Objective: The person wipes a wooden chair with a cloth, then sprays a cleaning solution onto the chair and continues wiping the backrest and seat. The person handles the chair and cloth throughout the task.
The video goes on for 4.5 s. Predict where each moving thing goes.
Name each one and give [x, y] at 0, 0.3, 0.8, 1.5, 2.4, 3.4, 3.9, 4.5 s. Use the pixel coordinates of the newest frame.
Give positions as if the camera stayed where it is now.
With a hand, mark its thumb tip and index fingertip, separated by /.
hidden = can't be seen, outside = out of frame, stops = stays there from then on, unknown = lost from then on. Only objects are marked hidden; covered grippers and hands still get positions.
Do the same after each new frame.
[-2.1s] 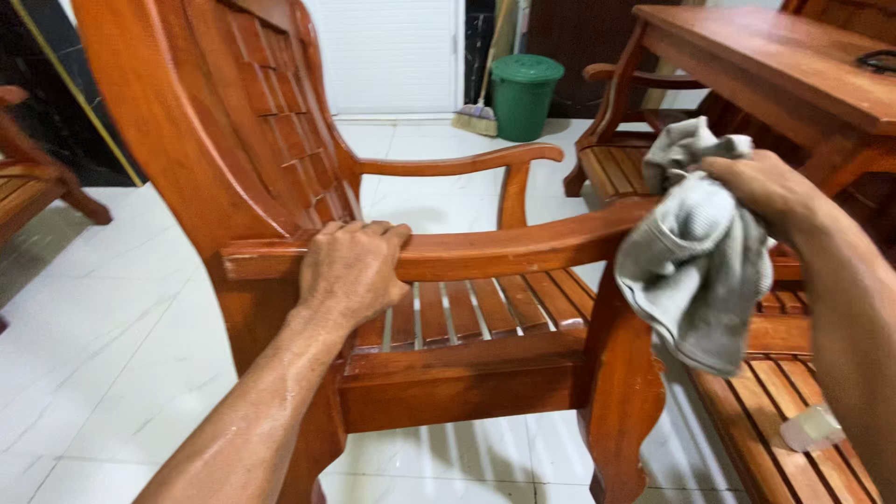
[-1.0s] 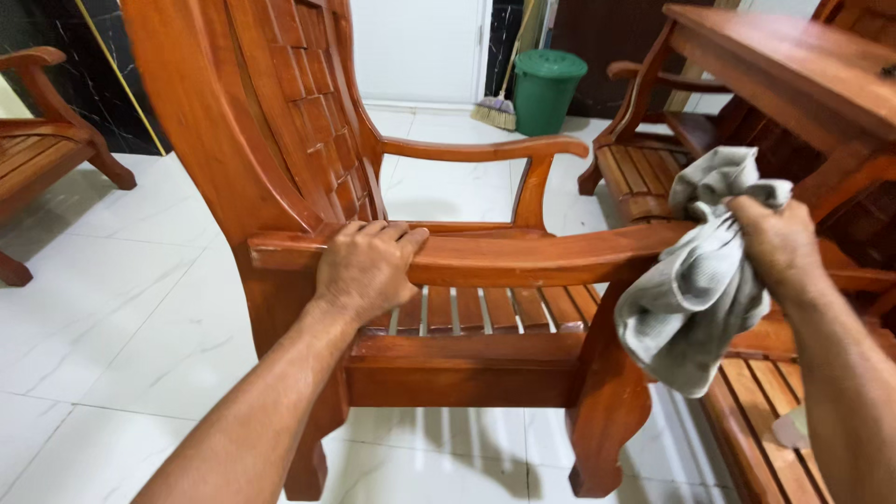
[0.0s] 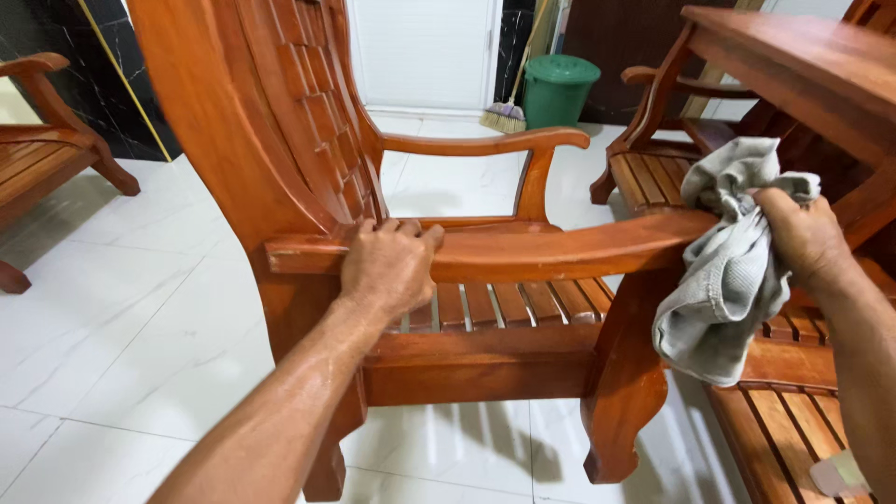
wooden armchair: [413, 259] [426, 252] [411, 261] [406, 256] [407, 252] [428, 251] [435, 246] [417, 240]
gray cloth: [728, 266] [679, 292] [673, 326] [661, 354] [643, 344] [591, 345] [589, 344] [523, 365]
left hand: [412, 265]/[430, 235] [389, 269]/[415, 230] [385, 303]/[410, 260] [382, 337]/[410, 284] [414, 278]/[406, 278] [396, 258]/[390, 262] [497, 262]/[490, 282] [449, 276]/[445, 281]
right hand: [759, 191]/[749, 202] [733, 225]/[761, 245] [727, 281]/[717, 309] [706, 309]/[697, 317] [659, 278]/[663, 292] [635, 273]/[656, 291] [610, 266]/[608, 284] [574, 302]/[581, 320]

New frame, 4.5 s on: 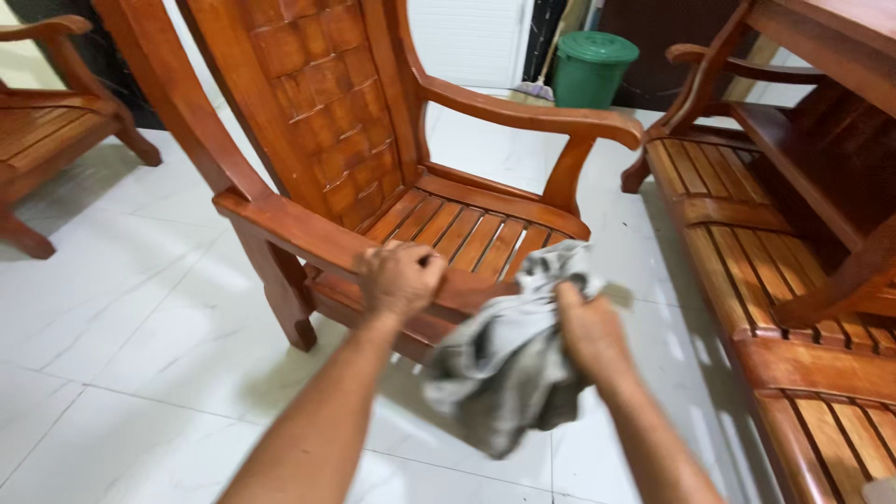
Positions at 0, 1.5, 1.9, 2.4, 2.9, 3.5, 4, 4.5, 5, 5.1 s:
wooden armchair: [406, 217] [413, 226] [425, 230] [424, 227] [427, 227] [402, 235] [435, 233] [480, 241] [492, 242] [484, 240]
gray cloth: [511, 350] [617, 307] [539, 316] [517, 317] [474, 350] [562, 271] [629, 204] [685, 269] [763, 398] [737, 386]
left hand: [437, 255]/[435, 261] [426, 262]/[405, 260] [428, 263]/[408, 260] [427, 256]/[408, 252] [392, 268]/[375, 266] [322, 278]/[298, 250] [336, 263]/[276, 278] [361, 261]/[316, 257] [353, 243]/[319, 223] [344, 243]/[302, 222]
right hand: [567, 287]/[575, 307] [684, 272]/[679, 275] [570, 305]/[550, 311] [532, 301]/[514, 311] [507, 338]/[496, 344] [567, 235]/[566, 248] [657, 151]/[671, 169] [726, 228]/[724, 227] [856, 348]/[855, 360] [826, 344]/[839, 359]

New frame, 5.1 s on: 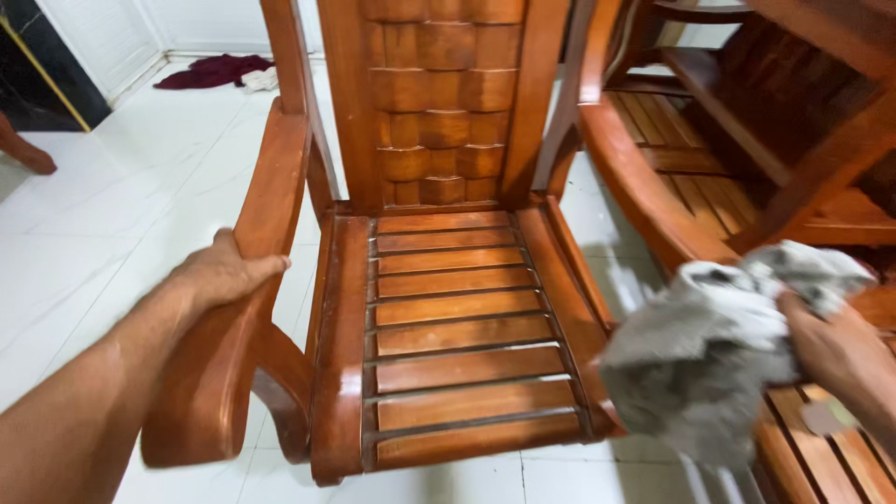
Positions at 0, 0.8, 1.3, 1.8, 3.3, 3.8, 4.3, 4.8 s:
wooden armchair: [448, 238] [459, 225] [449, 226] [447, 215] [446, 218] [450, 214] [452, 219] [456, 213]
gray cloth: [707, 350] [649, 307] [635, 324] [635, 317] [634, 319] [493, 246] [168, 314] [199, 323]
left hand: [289, 262]/[234, 240] [281, 287]/[215, 257] [269, 290]/[205, 259] [259, 284]/[197, 257] [258, 287]/[192, 259] [222, 266]/[201, 272] [152, 268]/[171, 263] [168, 331]/[163, 301]
right hand: [788, 303]/[797, 314] [676, 238]/[717, 234] [654, 252]/[713, 251] [658, 246]/[703, 236] [661, 259]/[705, 246] [510, 181]/[528, 162] [248, 339]/[224, 268] [199, 340]/[267, 290]

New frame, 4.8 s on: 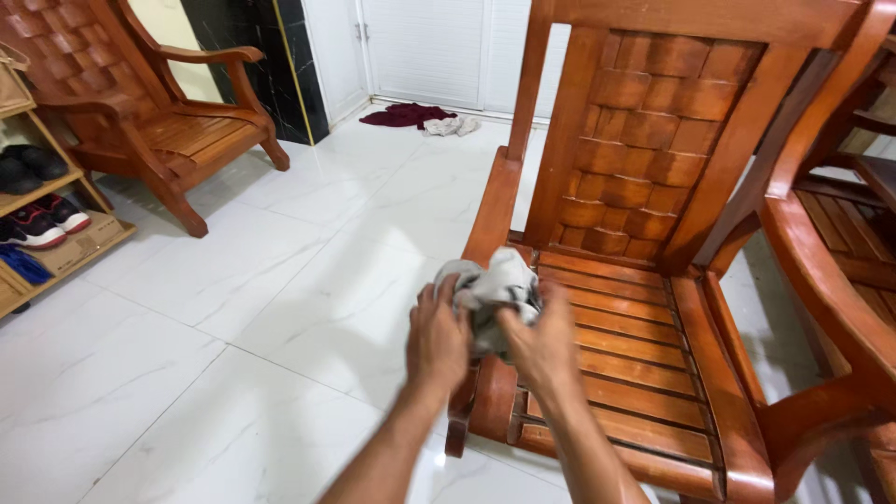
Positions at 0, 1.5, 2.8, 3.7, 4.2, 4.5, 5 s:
gray cloth: [487, 297] [506, 203] [500, 219] [515, 165] [487, 221] [463, 256] [478, 203]
left hand: [466, 297]/[458, 276] [508, 198]/[488, 187] [505, 234]/[486, 216] [521, 168]/[503, 158] [489, 229]/[468, 217] [468, 278]/[442, 257] [483, 209]/[457, 202]
right hand: [500, 307]/[536, 285] [510, 197]/[527, 207] [516, 226]/[531, 228] [526, 166]/[541, 175] [503, 226]/[517, 231] [477, 256]/[500, 257] [489, 210]/[506, 221]

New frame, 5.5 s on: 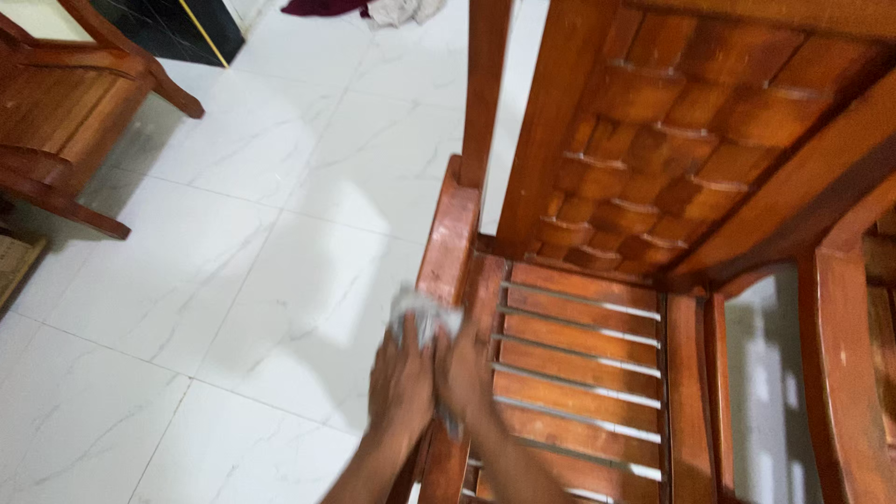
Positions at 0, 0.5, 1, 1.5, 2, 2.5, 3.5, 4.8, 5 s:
gray cloth: [427, 319] [644, 327] outside outside outside outside [880, 364] outside outside
left hand: [429, 347]/[405, 315] [654, 371]/[623, 303] outside outside outside [734, 434]/[713, 381] [475, 296]/[468, 243] [475, 312]/[466, 264] [638, 436]/[638, 408]
right hand: [441, 330]/[455, 332] [673, 336]/[661, 329] outside outside outside outside [821, 383]/outside [853, 474]/outside outside

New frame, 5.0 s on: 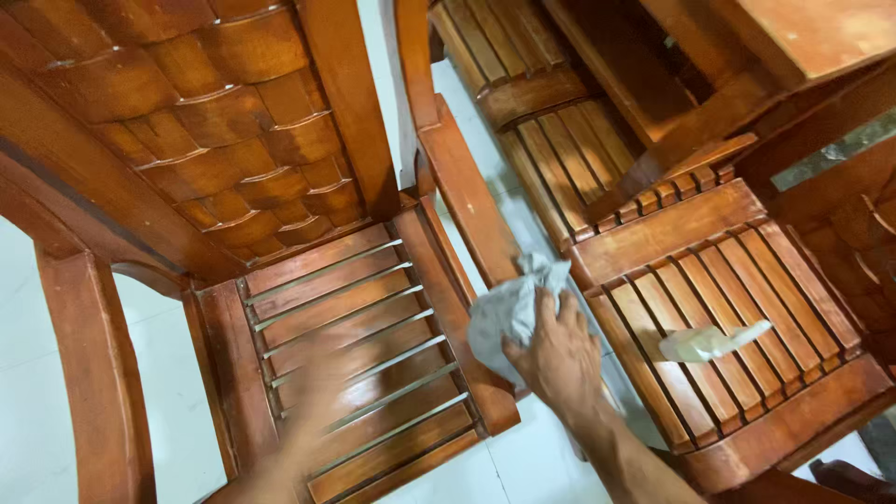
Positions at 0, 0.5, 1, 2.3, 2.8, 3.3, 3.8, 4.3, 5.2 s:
gray cloth: [515, 315] [566, 362] [525, 321] [473, 235] [454, 228] [434, 216] [305, 32] outside outside
left hand: [363, 352]/[357, 329] [545, 371]/[535, 363] [540, 341]/[499, 330] [446, 268]/[415, 250] [450, 278]/[453, 269] [438, 228]/[422, 226] outside outside outside
right hand: [505, 343]/[544, 287] [563, 408]/[570, 349] [528, 356]/[547, 303] [441, 244]/[495, 203] [439, 202]/[480, 182] [442, 191]/[474, 181] outside outside outside

